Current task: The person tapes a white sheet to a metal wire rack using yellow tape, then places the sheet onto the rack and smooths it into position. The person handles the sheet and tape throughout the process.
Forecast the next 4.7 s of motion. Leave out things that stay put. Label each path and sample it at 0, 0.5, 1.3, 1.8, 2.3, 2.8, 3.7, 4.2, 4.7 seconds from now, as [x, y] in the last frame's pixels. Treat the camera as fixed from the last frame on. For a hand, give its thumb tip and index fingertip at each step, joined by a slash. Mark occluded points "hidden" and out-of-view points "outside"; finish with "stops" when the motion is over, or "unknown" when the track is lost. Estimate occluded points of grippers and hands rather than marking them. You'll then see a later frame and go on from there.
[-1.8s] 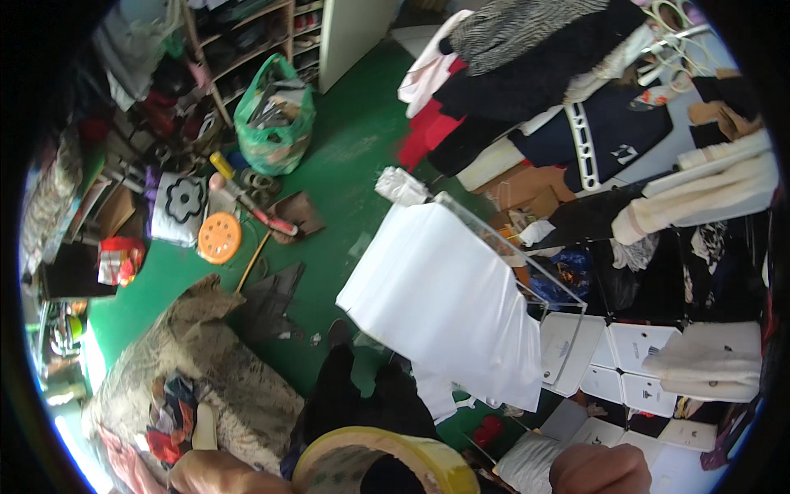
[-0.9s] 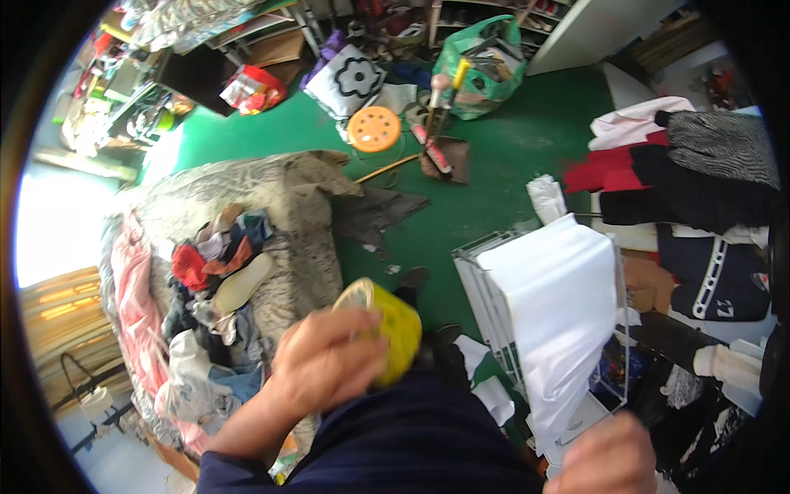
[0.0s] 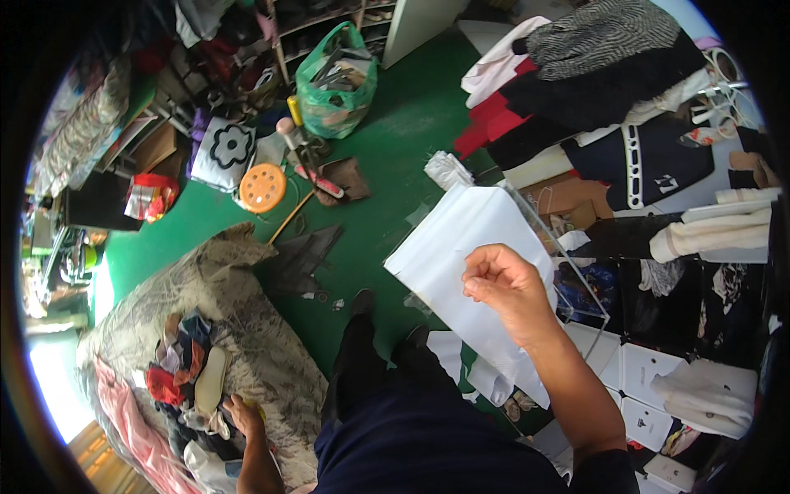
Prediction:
long glossy white sheet: [475, 282] [475, 282] [475, 282] [490, 287] [501, 253] [500, 256] [512, 260] [514, 263] [517, 269]
left hand: [252, 407]/[239, 400] [253, 407]/[228, 402] [422, 209]/[410, 186] [443, 193]/[442, 191] [449, 148]/[456, 149] [467, 145]/[474, 148] [489, 150]/[492, 153] stops
right hand: [468, 285]/[466, 265] [510, 282]/[511, 263] [558, 234]/[562, 210] [544, 224]/[542, 215] [524, 206]/[523, 201] [522, 201]/[518, 192] [518, 204]/[517, 199] [522, 213]/[520, 201] [516, 211]/[514, 201]

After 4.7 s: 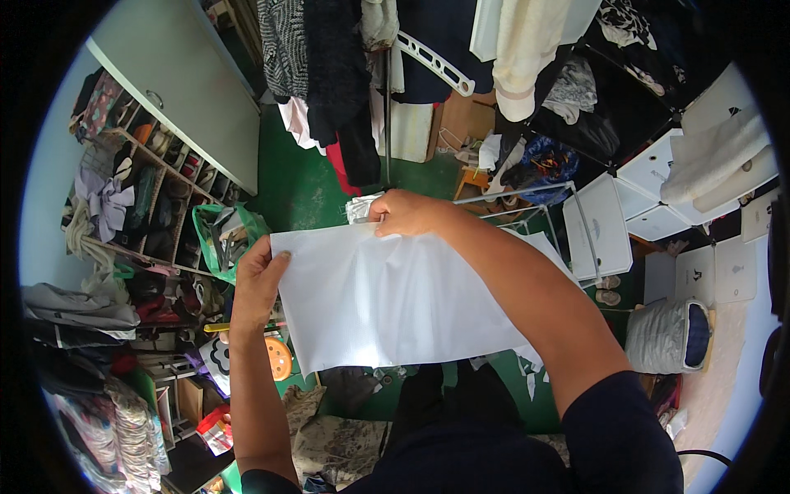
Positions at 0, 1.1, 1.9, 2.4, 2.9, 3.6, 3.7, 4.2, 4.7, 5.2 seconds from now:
long glossy white sheet: [397, 300] [445, 293] [606, 386] [605, 435] [572, 396] [601, 411] [602, 419] [619, 432] [622, 426] [625, 418]
left hand: [286, 254]/[294, 246] [270, 264]/[273, 251] [181, 373]/[173, 348] [338, 452]/[336, 441] [438, 398]/[431, 387] [549, 414]/[543, 390] [592, 431]/[608, 415] [602, 433]/[610, 433] [583, 426]/[593, 424] [586, 423]/[595, 423]
right hand: [378, 238]/[373, 227] [562, 269]/[569, 252] [609, 324]/[610, 302] [635, 373]/[637, 350] [642, 387]/[645, 379] [642, 428]/[646, 424] [639, 432]/[643, 428] [624, 449]/[620, 436] [623, 419]/[624, 414] [632, 418]/[635, 409]

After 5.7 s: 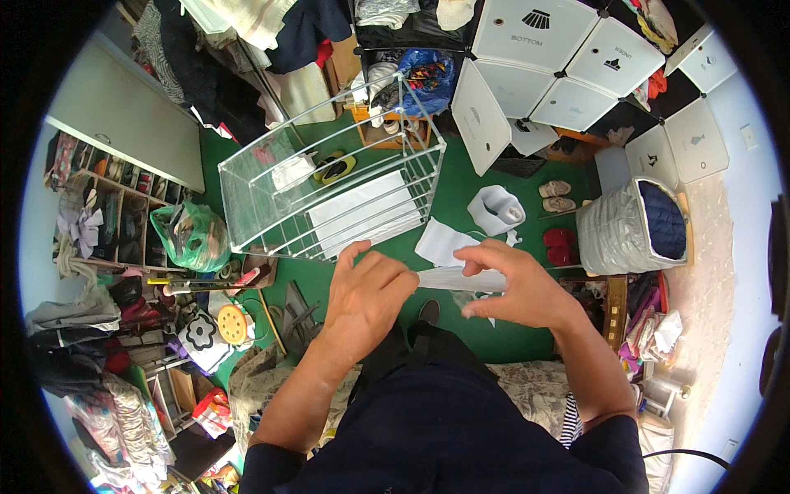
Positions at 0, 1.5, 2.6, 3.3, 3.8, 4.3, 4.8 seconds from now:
long glossy white sheet: [457, 279] [571, 226] [447, 263] [395, 266] [396, 270] [377, 267] [374, 259]
left hand: [400, 288]/[409, 284] [439, 279]/[431, 280] [361, 310]/[359, 309] [331, 304]/[329, 305] [325, 310]/[323, 312] [306, 306]/[306, 306] [307, 297]/[307, 297]

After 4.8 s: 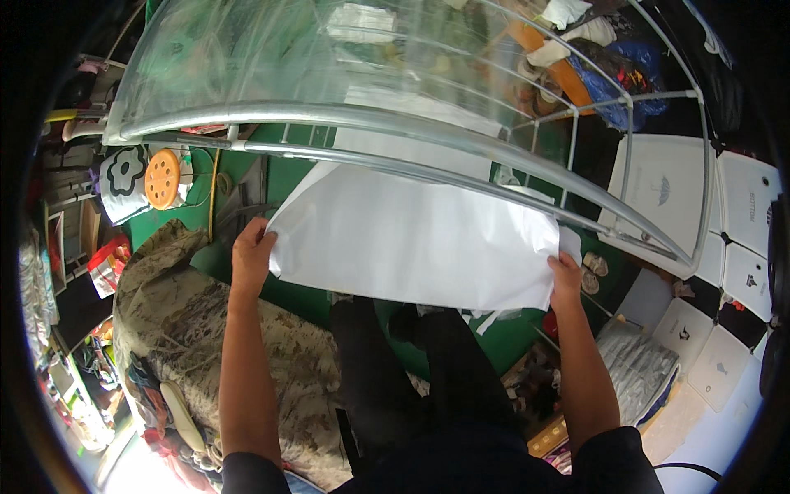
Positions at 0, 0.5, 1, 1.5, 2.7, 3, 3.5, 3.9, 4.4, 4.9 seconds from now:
long glossy white sheet: [413, 241] [399, 218] [400, 202] [412, 201] [439, 153] [441, 138] [440, 125] [437, 124] stops
left hand: [271, 234]/[271, 233] [264, 226]/[266, 223] [275, 193]/[274, 190] [270, 180]/[271, 181] [306, 142]/[311, 143] [300, 126]/[302, 112] [291, 93]/[300, 85] [293, 81]/[303, 82] [302, 89]/[294, 87] [296, 84]/[292, 82]
right hand: [548, 261]/[549, 252] [541, 252]/[541, 241] [532, 210]/[533, 201] [534, 197]/[535, 190] [560, 148]/[558, 138] [561, 151]/[561, 136] [556, 145]/[557, 132] [546, 142]/[551, 138] [551, 155]/[562, 153] [561, 150]/[571, 144]

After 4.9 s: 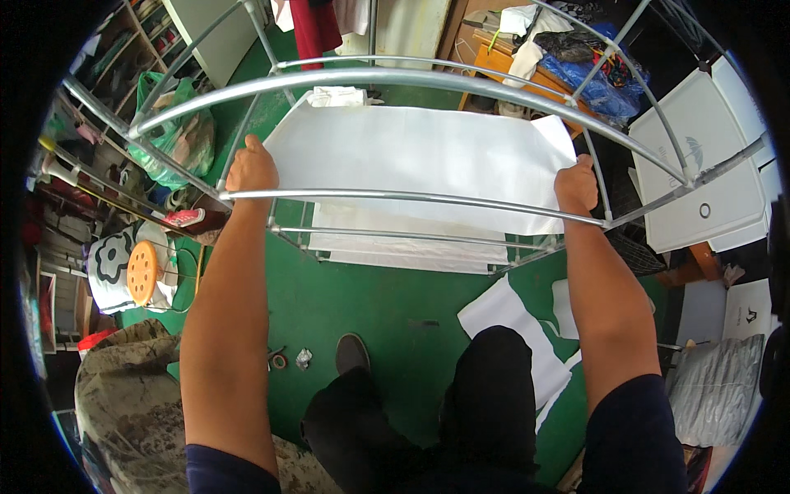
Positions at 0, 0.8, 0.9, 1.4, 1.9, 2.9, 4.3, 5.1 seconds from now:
long glossy white sheet: [417, 168] [425, 170] [425, 171] [419, 178] [417, 180] [418, 176] [416, 182] [416, 186]
left hand: [255, 149]/[252, 150] [267, 159]/[265, 160] [266, 162]/[264, 162] [264, 165]/[260, 165] [269, 178]/[262, 177] [278, 184]/[280, 165] [275, 181]/[274, 185] [281, 176]/[277, 177]
right hand: [574, 168]/[581, 159] [573, 174]/[581, 171] [574, 174]/[584, 170] [574, 179]/[578, 180] [571, 185]/[575, 186] [567, 193]/[574, 195] [569, 189]/[580, 184] [558, 184]/[559, 189]

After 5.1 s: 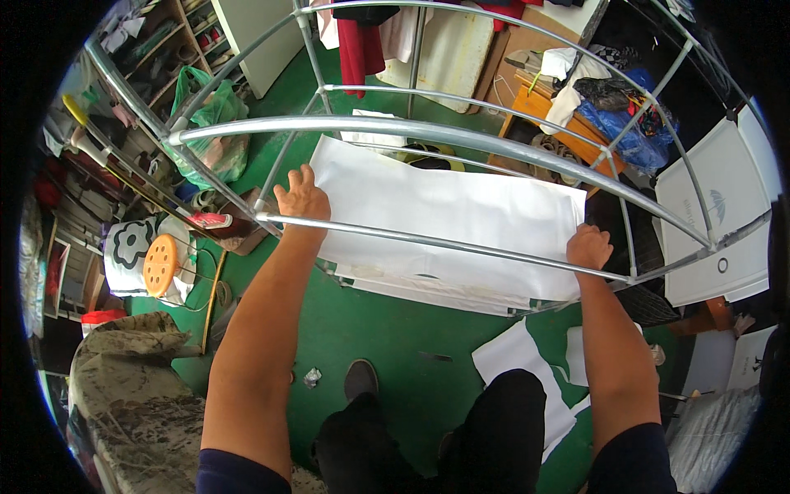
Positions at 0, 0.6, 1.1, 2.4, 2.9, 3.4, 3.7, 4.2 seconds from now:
long glossy white sheet: [447, 225] [447, 225] [437, 229] [437, 220] [464, 226] [459, 231] [466, 223] [468, 210]
left hand: [314, 198]/[309, 198] [314, 204]/[311, 208] [320, 218]/[315, 214] [290, 217]/[276, 185] [305, 208]/[311, 198] [296, 201]/[306, 196] [293, 196]/[300, 191] [299, 191]/[308, 186]
right hand: [583, 233]/[584, 237] [581, 231]/[583, 229] [496, 222]/[487, 214] [320, 211]/[315, 195] [342, 224]/[335, 211] [626, 290]/[619, 297] [588, 240]/[584, 241] [605, 234]/[601, 240]

